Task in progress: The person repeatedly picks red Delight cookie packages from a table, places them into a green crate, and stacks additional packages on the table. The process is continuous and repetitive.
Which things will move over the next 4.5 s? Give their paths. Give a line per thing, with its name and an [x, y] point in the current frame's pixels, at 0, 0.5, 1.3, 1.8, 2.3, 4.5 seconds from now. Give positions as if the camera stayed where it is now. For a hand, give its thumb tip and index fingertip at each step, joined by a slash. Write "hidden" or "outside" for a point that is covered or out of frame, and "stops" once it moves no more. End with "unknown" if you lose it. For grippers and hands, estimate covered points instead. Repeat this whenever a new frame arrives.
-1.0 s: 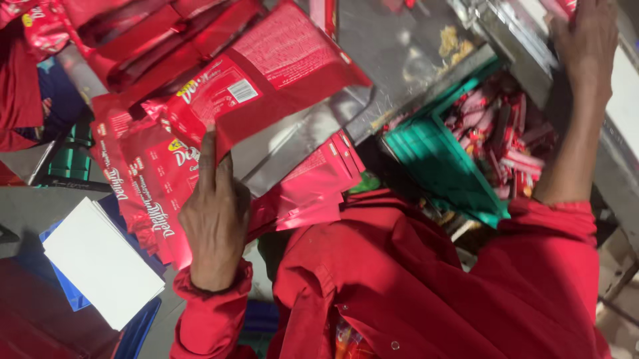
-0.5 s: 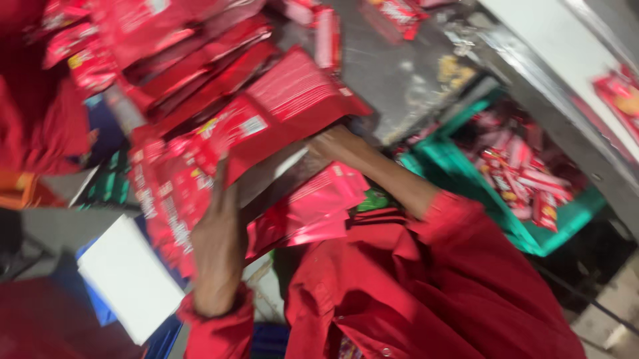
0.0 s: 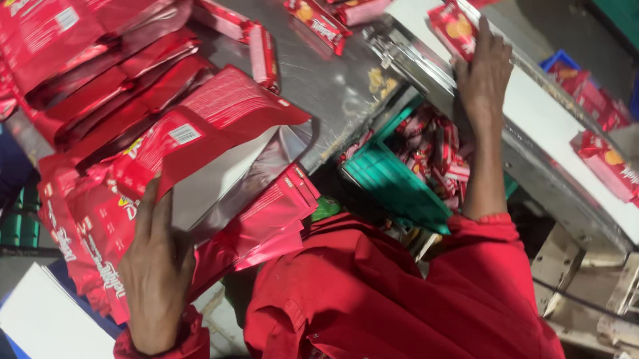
large red Delight pouch: [212, 140] [199, 140] [217, 153] [197, 156] [193, 150] [192, 158]
small red cookie pack: [455, 30] [209, 183] hidden hidden hidden hidden
small red cookie pack: hidden hidden [515, 126] [515, 126] [396, 69] hidden
left hand: [182, 238]/[166, 191] [187, 221]/[165, 173] [232, 257]/[233, 233] [186, 261]/[188, 230] [164, 245]/[162, 210] [155, 263]/[141, 224]
right hand: [451, 59]/[484, 13] [244, 177]/[223, 159] [291, 155]/[285, 135] [409, 87]/[418, 55] [404, 87]/[409, 53] unknown

